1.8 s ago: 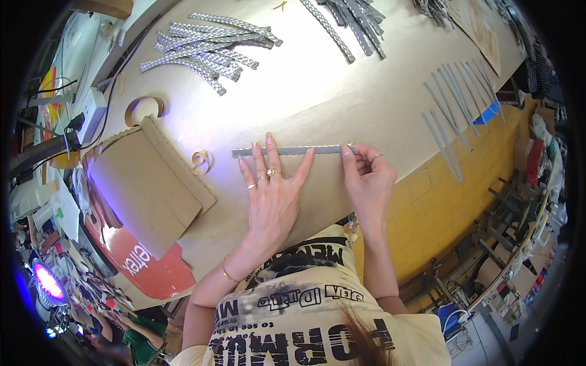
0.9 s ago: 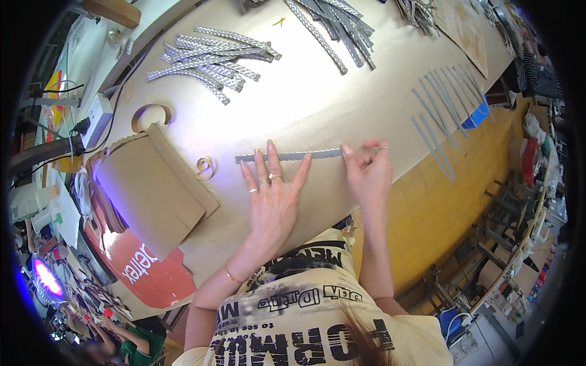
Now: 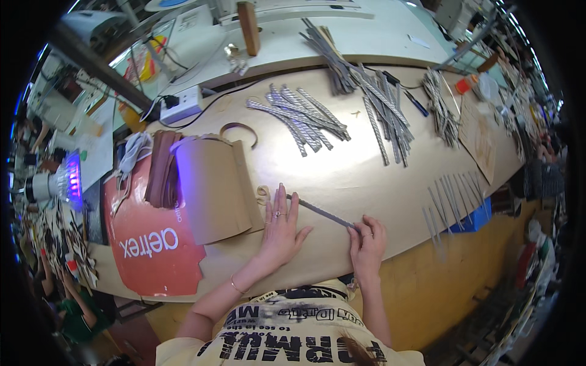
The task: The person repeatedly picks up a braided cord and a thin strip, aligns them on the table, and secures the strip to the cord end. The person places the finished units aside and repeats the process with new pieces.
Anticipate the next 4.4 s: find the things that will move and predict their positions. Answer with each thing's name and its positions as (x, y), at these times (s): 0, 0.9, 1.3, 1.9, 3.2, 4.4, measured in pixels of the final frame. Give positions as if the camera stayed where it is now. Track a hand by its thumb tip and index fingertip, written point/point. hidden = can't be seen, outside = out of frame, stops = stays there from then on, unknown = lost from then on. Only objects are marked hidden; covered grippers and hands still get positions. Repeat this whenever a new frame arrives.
silver braided cord: hidden (340, 101) (320, 206) (326, 211) stops
thin gray strip: (430, 231) (430, 231) (430, 231) (430, 231) (349, 240) (302, 197)
left hand: (311, 225)/(296, 193) (307, 248)/(306, 222) (315, 230)/(312, 196) (301, 226)/(300, 193) (319, 248)/(319, 224) (301, 217)/(297, 199)
right hand: (351, 230)/(358, 222) (348, 118)/(348, 118) (335, 206)/(340, 195) (335, 242)/(363, 223) (355, 239)/(361, 243) (308, 197)/(310, 205)

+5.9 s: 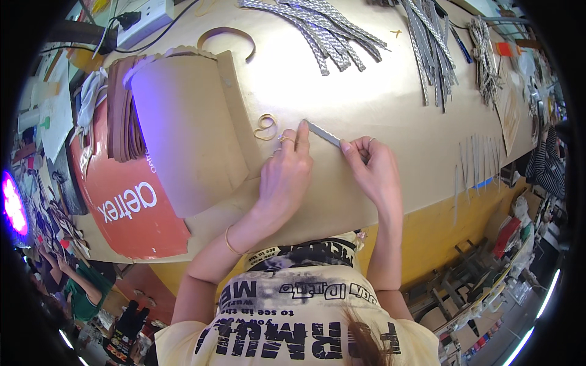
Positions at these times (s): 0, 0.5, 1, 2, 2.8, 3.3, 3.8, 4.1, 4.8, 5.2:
thin gray strip: (337, 143) (336, 142) (337, 143) (351, 151) (348, 150) (356, 147) (349, 149) stops
left hand: (300, 156)/(299, 125) (302, 155)/(299, 121) (328, 175)/(329, 132) (339, 190)/(349, 150) (346, 195)/(359, 157) (348, 195)/(358, 156) (346, 198)/(357, 158) (344, 200)/(358, 158) (347, 202)/(355, 154) (347, 203)/(355, 153)
right hand: (345, 143)/(351, 155) (343, 143)/(348, 154) (341, 143)/(349, 153) (366, 155)/(370, 165) (367, 155)/(371, 165) (375, 151)/(376, 162) (370, 159)/(373, 171) (369, 158)/(372, 170) (382, 168)/(381, 176) (380, 166)/(379, 175)

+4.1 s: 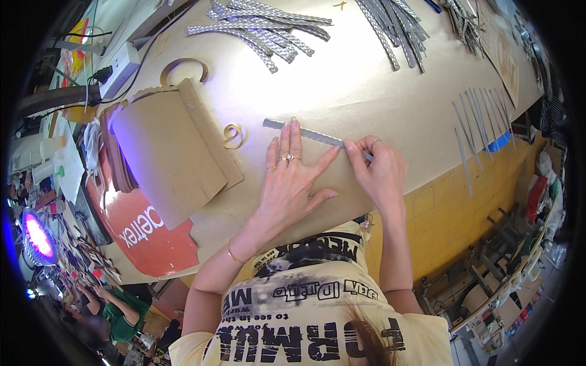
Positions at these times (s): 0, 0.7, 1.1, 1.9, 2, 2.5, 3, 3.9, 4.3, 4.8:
silver braided cord: (318, 135) (320, 135) (319, 135) (317, 135) (316, 135) (317, 135) (322, 138) (328, 123) hidden hidden
thin gray strip: (318, 138) (320, 138) (319, 138) (317, 138) (316, 138) (317, 137) (322, 136) (328, 123) hidden hidden
left hand: (334, 191)/(337, 145) (339, 193)/(334, 141) (339, 193)/(333, 140) (354, 193)/(354, 145) unknown
right hand: (349, 142)/(358, 154) (367, 149)/(371, 158) (365, 148)/(369, 158) (371, 149)/(373, 159) (371, 148)/(373, 159) (380, 162)/(397, 149) (343, 178)/(360, 149) (346, 141)/(353, 133) (327, 7)/outside outside/(295, 0)

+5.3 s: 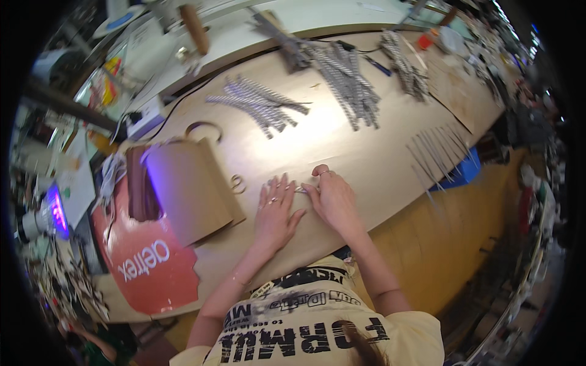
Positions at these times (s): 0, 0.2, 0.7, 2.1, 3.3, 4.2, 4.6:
thin gray strip: (424, 186) (424, 186) (418, 178) (292, 227) (273, 180) (293, 184) (294, 186)
left hand: (301, 211)/(292, 182) (297, 212)/(288, 183) (296, 210)/(288, 183) (274, 210)/(275, 208) (279, 202)/(271, 181) (271, 203)/(270, 178) (270, 206)/(268, 180)
right hand: (309, 183)/(317, 174) (377, 163)/(384, 162) (411, 177)/(417, 178) (284, 216)/(280, 221) (278, 176)/(286, 184) (300, 181)/(311, 190) (300, 186)/(310, 194)

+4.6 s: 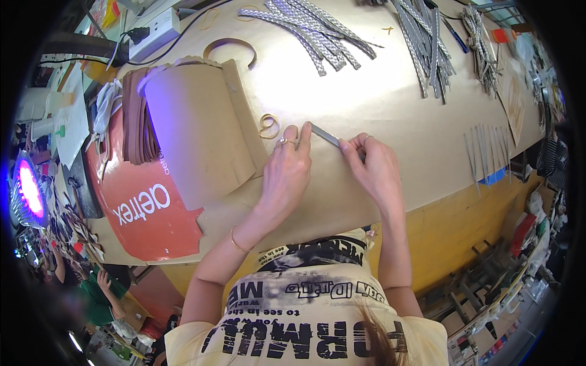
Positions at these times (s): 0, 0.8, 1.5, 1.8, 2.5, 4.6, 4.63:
thin gray strip: (339, 143) (337, 143) (337, 142) (337, 141) (348, 147) (347, 153) (347, 153)
left hand: (300, 156)/(306, 125) (305, 158)/(309, 125) (299, 159)/(304, 127) (299, 158)/(304, 126) (321, 167)/(330, 135) (332, 182)/(359, 157) (332, 182)/(359, 158)
right hand: (344, 142)/(352, 153) (343, 143)/(352, 154) (342, 142)/(352, 153) (342, 142)/(351, 152) (355, 148)/(363, 161) (382, 175)/(384, 183) (382, 175)/(385, 183)

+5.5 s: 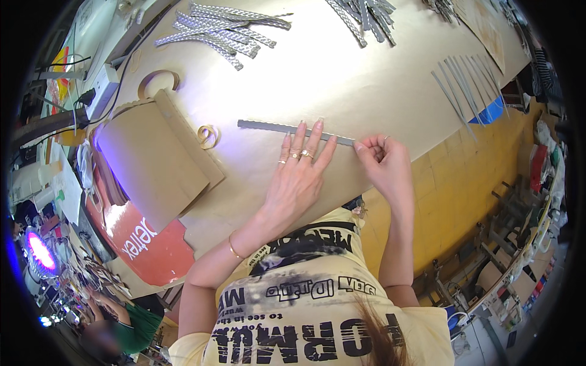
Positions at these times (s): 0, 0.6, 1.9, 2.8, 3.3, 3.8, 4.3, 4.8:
silver braided cord: (298, 129) (297, 130) (292, 129) (222, 104) (234, 154) (221, 162) (241, 134) (261, 144)
left hand: (311, 172)/(332, 137) (314, 174)/(340, 140) (272, 146)/(232, 119) (280, 164)/(258, 139) (215, 196)/(214, 148) (182, 172)/(200, 166) (201, 120)/(215, 108) (220, 104)/(227, 95)
right hand: (357, 143)/(361, 151) (365, 142)/(368, 139) (327, 146)/(339, 119) (319, 99)/(313, 119) (320, 154)/(294, 183) (314, 148)/(287, 185) (282, 173)/(279, 160) (283, 175)/(280, 168)

